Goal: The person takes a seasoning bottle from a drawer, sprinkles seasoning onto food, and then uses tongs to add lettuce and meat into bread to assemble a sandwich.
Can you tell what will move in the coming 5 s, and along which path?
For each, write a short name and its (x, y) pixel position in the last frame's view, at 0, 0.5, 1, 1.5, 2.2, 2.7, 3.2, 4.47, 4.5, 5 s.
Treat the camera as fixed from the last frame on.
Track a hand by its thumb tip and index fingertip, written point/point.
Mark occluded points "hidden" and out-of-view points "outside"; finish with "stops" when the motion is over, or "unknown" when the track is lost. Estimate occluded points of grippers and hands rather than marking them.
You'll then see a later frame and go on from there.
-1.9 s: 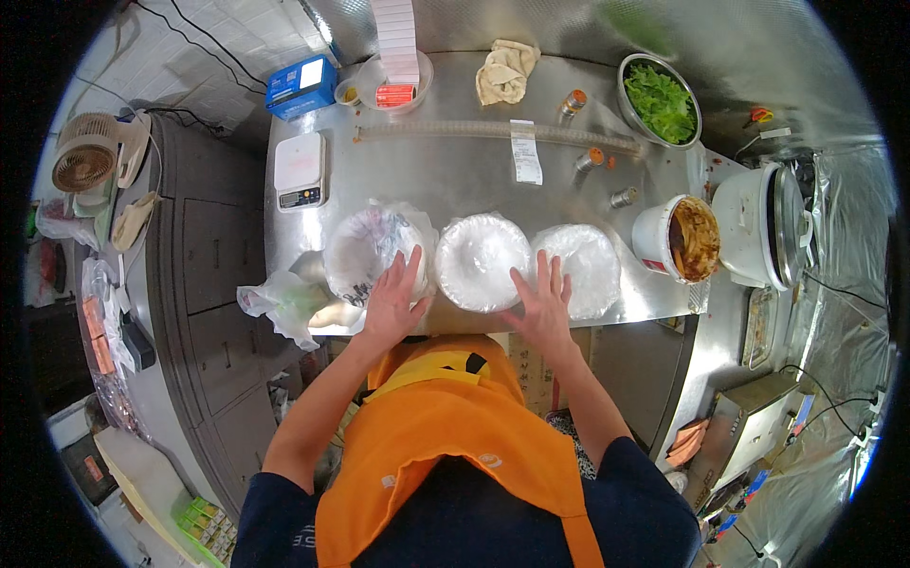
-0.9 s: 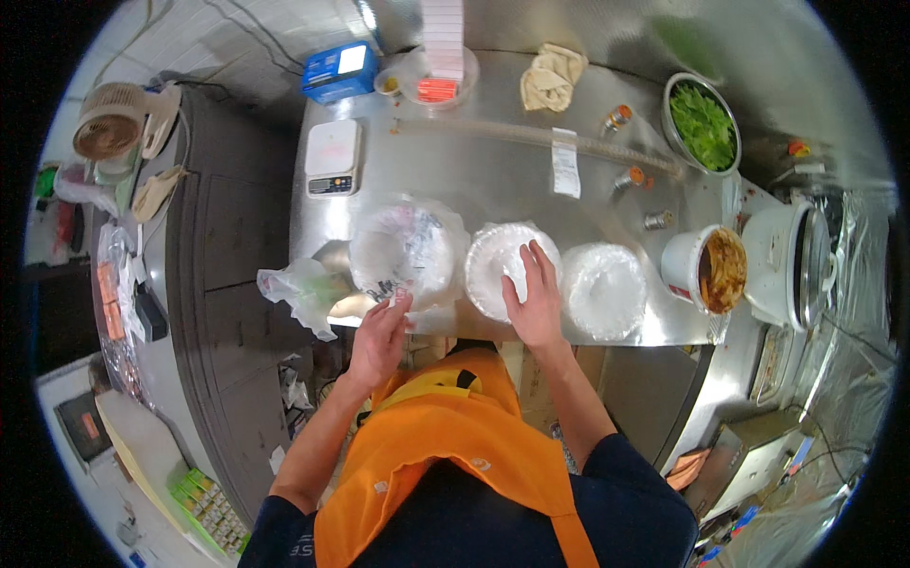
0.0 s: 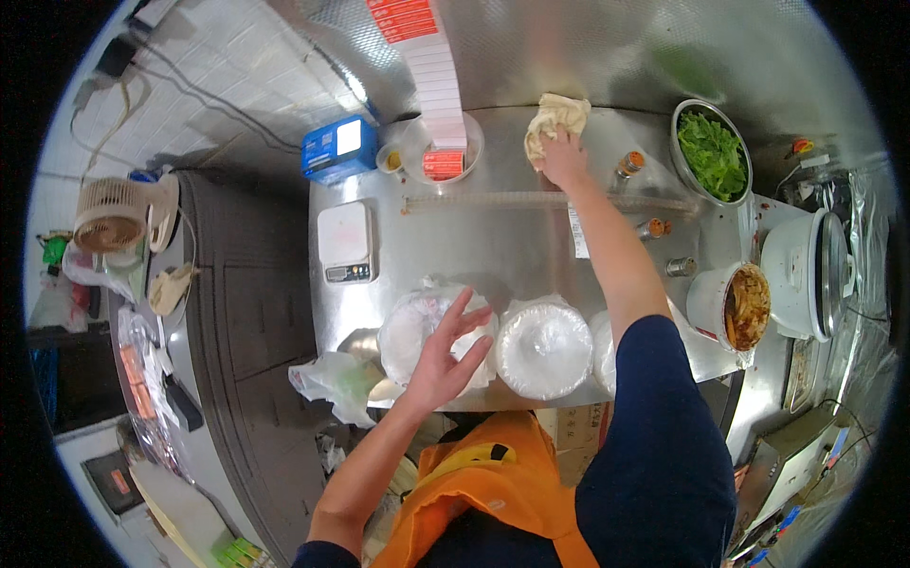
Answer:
beige cloth: (556, 125) (561, 149) (537, 140) (529, 122) stops
metal seasoning shaker: (650, 229) (650, 229) (650, 229) (649, 227) (647, 225) (332, 434) (301, 543) (339, 538) (340, 538) (334, 533)
perforated shaker lid: (658, 227) (658, 227) (658, 227) (655, 225) (650, 222) (335, 430) (299, 546) (328, 543) stops
wooden drawer with gray front: hidden hidden hidden hidden hidden hidden (327, 487) (330, 541) stops
left hand: (486, 343)/(468, 290) (550, 156)/(559, 128) (553, 162)/(553, 141) (451, 307)/(449, 281) (421, 372)/(426, 357) (338, 440)/(334, 433) (301, 504)/(291, 493) (347, 528)/(348, 529) (349, 528)/(350, 529) (341, 522)/(340, 521)
right hand: (548, 155)/(544, 136) (556, 149)/(561, 136) (557, 141)/(553, 141) (604, 168)/(625, 154) (634, 226)/(649, 224) (340, 433)/(342, 411) (312, 543)/(297, 532) (328, 541)/(328, 533) (329, 541)/(329, 533) (317, 534)/(323, 526)

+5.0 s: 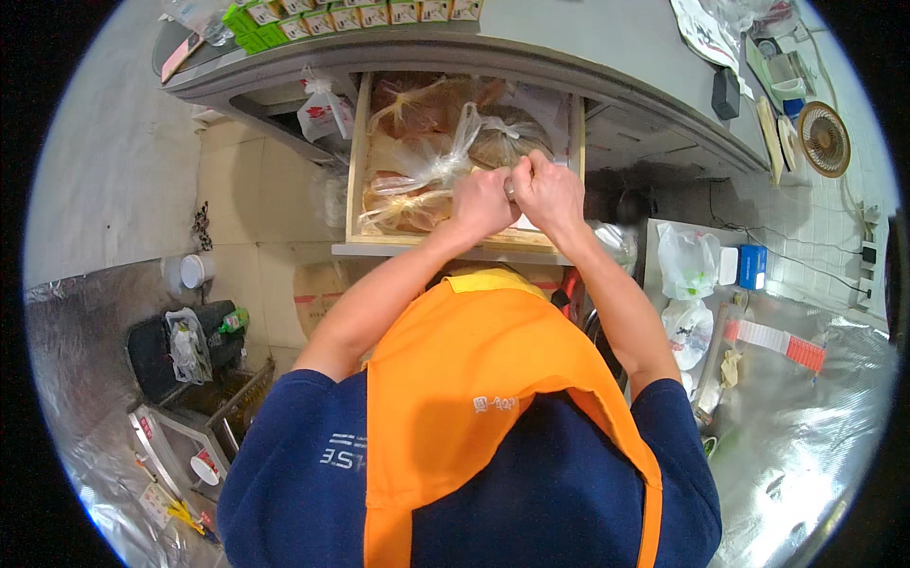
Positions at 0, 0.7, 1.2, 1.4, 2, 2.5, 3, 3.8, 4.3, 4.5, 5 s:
metal seasoning shaker: (510, 187) (512, 202) stops
perforated shaker lid: (519, 182) (521, 201) (516, 209) (516, 209) (519, 208) (523, 211) (534, 196) (542, 191) stops
plastic bag of orange-red powder: (407, 210) (407, 210) (407, 210) (407, 210) (407, 210) (407, 210) (407, 210) (407, 210) (401, 197) (443, 167) (424, 200)
white plastic bag of tan spice: (424, 159) (424, 159) (424, 159) (424, 159) (424, 159) (424, 159) (424, 159) (441, 153) (438, 130) stops
left hand: (519, 198)/(506, 189) (518, 227)/(522, 209) (502, 237)/(503, 229) (504, 237)/(500, 229) (508, 226)/(509, 202) (512, 227)/(510, 203) (498, 228)/(506, 203) (416, 166)/(419, 151) (363, 141)/(359, 129) (352, 161)/(353, 154) (416, 218)/(424, 207)
right hand: (521, 161)/(531, 175) (513, 215)/(530, 192) (527, 222)/(518, 207) (529, 222)/(514, 214) (517, 217)/(523, 199) (521, 220)/(519, 201) (532, 208)/(533, 185) (452, 166)/(443, 148) (415, 184)/(417, 177) (466, 136)/(464, 137) (459, 213)/(450, 207)

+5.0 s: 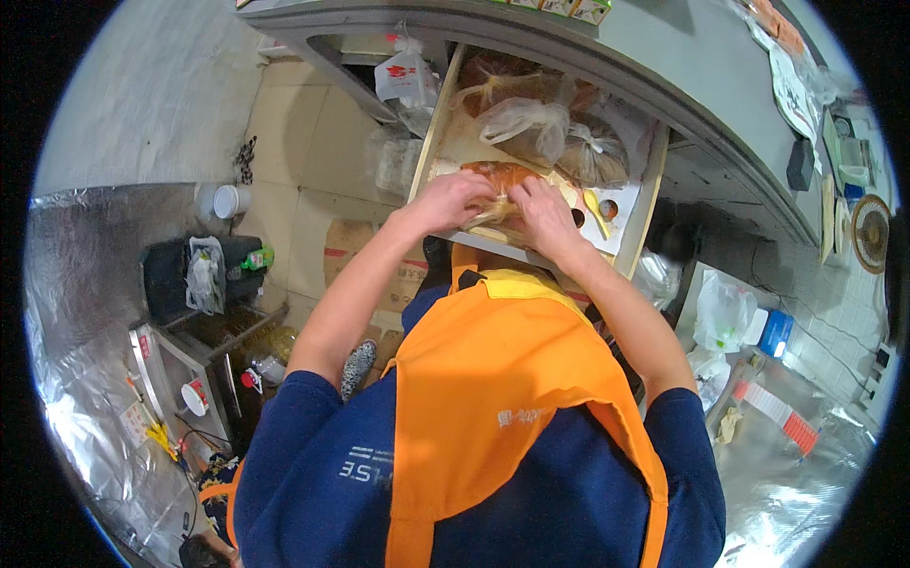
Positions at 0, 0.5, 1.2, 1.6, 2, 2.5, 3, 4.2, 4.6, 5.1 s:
plastic bag of orange-red powder: (496, 192) (511, 179) (508, 197) (510, 182) (520, 183) (506, 193) (495, 183) (565, 207) (507, 190) (498, 180)
knotted bag of dark red spice: (496, 81) (496, 81) (496, 81) (496, 81) (496, 81) (496, 81) (496, 81) (499, 125) (506, 104) (506, 104)
left hand: (480, 206)/(491, 196) (473, 172)/(476, 153) (508, 244)/(520, 229) (505, 163)/(504, 142) (501, 166)/(510, 147) (499, 162)/(514, 136) (422, 156)/(428, 125) (518, 149)/(466, 119) (497, 176)/(517, 161) (480, 172)/(466, 163)
right hand: (524, 211)/(517, 203) (551, 183)/(554, 170) (551, 231)/(552, 220) (540, 178)/(537, 165) (518, 161)/(519, 141) (520, 183)/(518, 161) (530, 170)/(535, 174) (589, 182)/(585, 185) (515, 190)/(518, 184) (520, 192)/(522, 179)

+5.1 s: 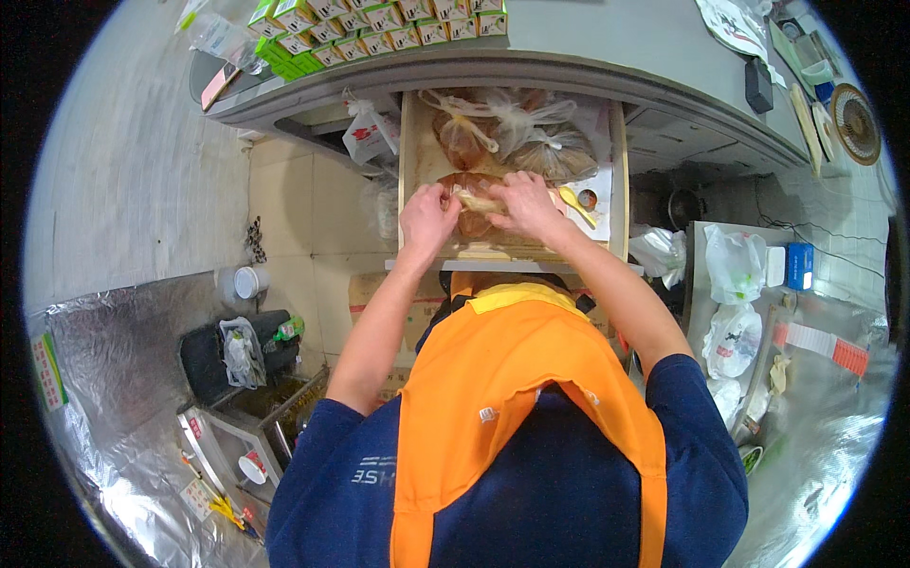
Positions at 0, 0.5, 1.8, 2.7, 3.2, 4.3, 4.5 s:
metal seasoning shaker: (556, 218) (556, 218) (556, 218) (555, 219) (554, 219) (484, 203) (472, 203)
plastic bag of orange-red powder: (475, 203) (476, 201) (493, 190) (477, 198) (463, 195) stops
yellow plastic spoon: (574, 203) hidden (572, 199) (493, 193) (506, 176) (484, 203) (477, 196)
left hand: (457, 200)/(444, 195) (433, 196)/(438, 197) (450, 176)/(450, 205) (459, 184)/(457, 198) (548, 237)/(542, 220) (492, 213)/(479, 190) (487, 212)/(464, 187)
right hand: (498, 209)/(497, 195) (521, 204)/(533, 201) (588, 213)/(592, 214) (505, 179)/(500, 185) (531, 159)/(524, 168) (507, 227)/(493, 211) (513, 218)/(503, 201)

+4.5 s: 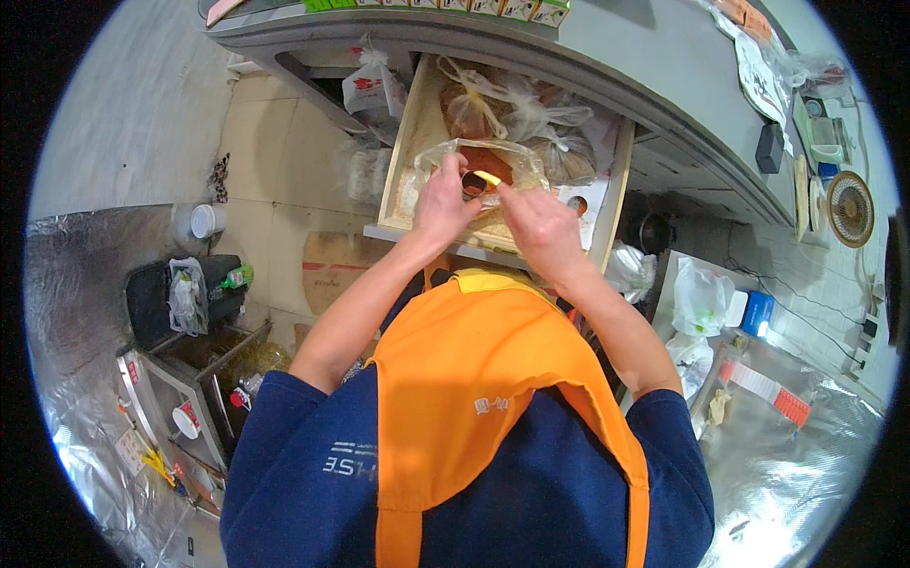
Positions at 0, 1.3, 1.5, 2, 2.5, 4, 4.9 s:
metal seasoning shaker: (471, 183) (463, 182) (449, 184) (434, 204) (467, 183) (463, 183) (458, 174)
yellow plastic spoon: (488, 179) (473, 179) (489, 171) (474, 177) (496, 170) (496, 165) (503, 164)
left hand: (479, 195)/(462, 165) (474, 190)/(463, 163) (458, 195)/(442, 169) (443, 218)/(425, 193) (471, 197)/(457, 171) (471, 194)/(453, 169) (472, 187)/(451, 161)
right hand: (512, 208)/(507, 189) (487, 202)/(480, 186) (505, 191)/(503, 176) (484, 167)/(478, 173) (522, 160)/(513, 162) (525, 151)/(516, 157) (520, 169)/(520, 162)

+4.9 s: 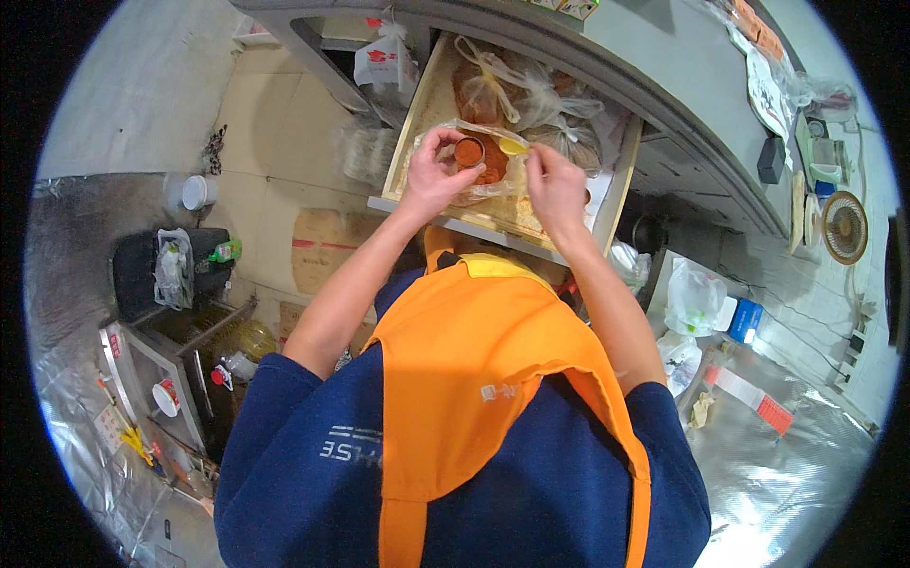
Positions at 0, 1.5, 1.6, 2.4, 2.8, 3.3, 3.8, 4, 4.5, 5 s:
metal seasoning shaker: (466, 153) (472, 152) (473, 152) (478, 157) (481, 164) (477, 164) (486, 163) (489, 169) stops
perforated shaker lid: (586, 196) hidden hidden (580, 193) (510, 163) (487, 159) (494, 159) (497, 165) (493, 162) (499, 169)
yellow plastic spoon: (515, 146) (527, 140) (531, 142) (565, 236) stops
left hand: (481, 166)/(461, 138) (488, 161)/(473, 136) (486, 162)/(472, 135) (489, 173)/(480, 144) (489, 177)/(483, 150) (486, 175)/(485, 147) (494, 177)/(492, 147) (496, 180)/(497, 151) (499, 181)/(499, 150) (496, 197)/(505, 167)
right hand: (531, 153)/(531, 146) (535, 171)/(534, 157) (540, 170)/(540, 159) (571, 198)/(586, 187) (507, 181)/(517, 153) (498, 175)/(493, 149) (503, 176)/(506, 152) (505, 182)/(509, 159) (497, 180)/(501, 145) (488, 181)/(515, 158)

